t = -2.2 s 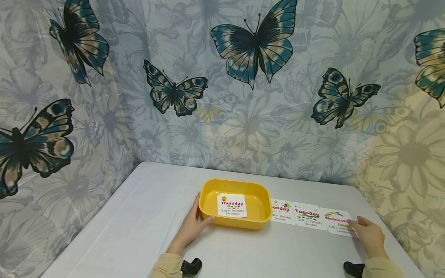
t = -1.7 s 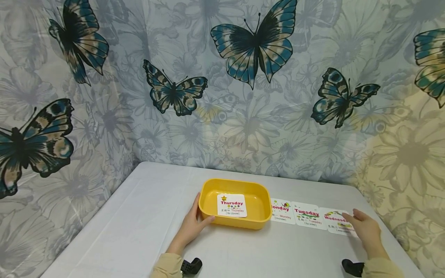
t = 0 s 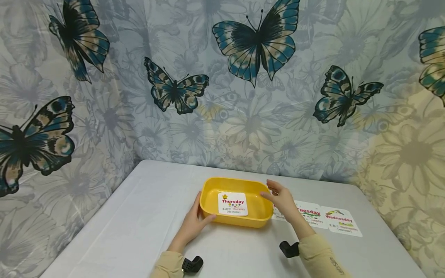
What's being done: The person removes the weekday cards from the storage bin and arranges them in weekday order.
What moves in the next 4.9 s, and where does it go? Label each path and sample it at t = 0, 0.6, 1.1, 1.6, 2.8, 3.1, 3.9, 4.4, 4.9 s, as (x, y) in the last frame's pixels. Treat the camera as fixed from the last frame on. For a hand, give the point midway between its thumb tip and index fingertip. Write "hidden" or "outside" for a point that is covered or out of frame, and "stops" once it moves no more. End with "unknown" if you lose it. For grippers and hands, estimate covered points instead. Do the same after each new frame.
right hand: (270, 187) (253, 190) (249, 193) (248, 196) (247, 201) (247, 203) (248, 202) (248, 195) (249, 191)

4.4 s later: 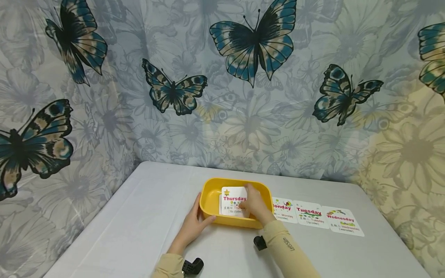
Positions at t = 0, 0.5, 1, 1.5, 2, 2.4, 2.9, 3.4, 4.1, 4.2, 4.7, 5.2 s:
Thursday card: (235, 201) (233, 200) (236, 200) (255, 202) (281, 217) (292, 227) (292, 238) (290, 239) (287, 239) stops
right hand: (248, 196) (248, 192) (252, 191) (276, 195) (302, 209) (311, 217) (309, 225) (304, 229) stops

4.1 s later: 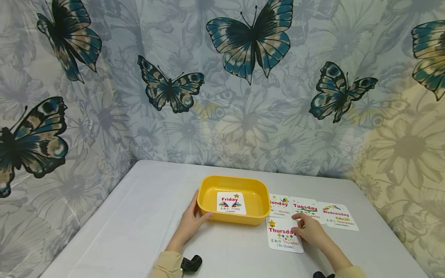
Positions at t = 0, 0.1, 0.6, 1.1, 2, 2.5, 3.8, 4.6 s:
right hand: (299, 225) (299, 225) (299, 224) (299, 225) (299, 226) (299, 224) (276, 192) (249, 193)

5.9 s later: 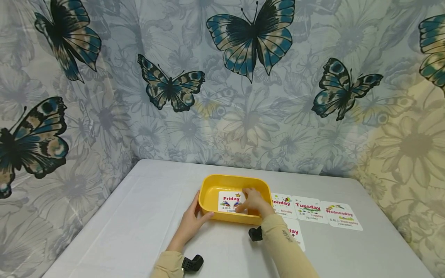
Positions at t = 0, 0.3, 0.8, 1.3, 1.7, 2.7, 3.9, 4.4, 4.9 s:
Friday card: (233, 202) (233, 202) (234, 201) (235, 197) (237, 193) (243, 190) (294, 218) (311, 232) (322, 238)
right hand: (245, 200) (245, 201) (247, 200) (249, 195) (252, 189) (262, 185) (312, 211) (328, 222) (337, 229)

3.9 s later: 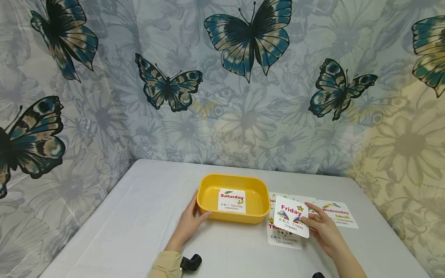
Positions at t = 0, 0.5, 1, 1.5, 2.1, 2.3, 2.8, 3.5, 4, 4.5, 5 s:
Friday card: (291, 216) (308, 230) (319, 236) stops
right hand: (309, 210) (324, 220) (334, 227) (335, 228) (333, 229) (333, 229) (333, 229) (334, 230) (331, 231) (306, 210) (274, 201)

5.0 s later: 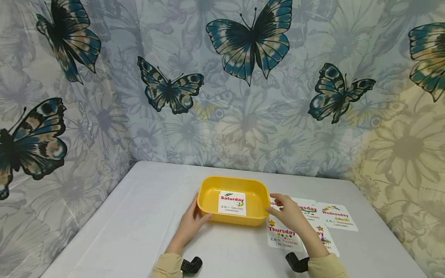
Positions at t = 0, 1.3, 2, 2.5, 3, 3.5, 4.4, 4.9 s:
Saturday card: (232, 203) (232, 203) (233, 203) (233, 203) (233, 202) (235, 198) (244, 193) (261, 197)
right hand: (275, 203) (243, 201) (245, 202) (245, 203) (247, 201) (251, 194) (262, 186) (281, 190)

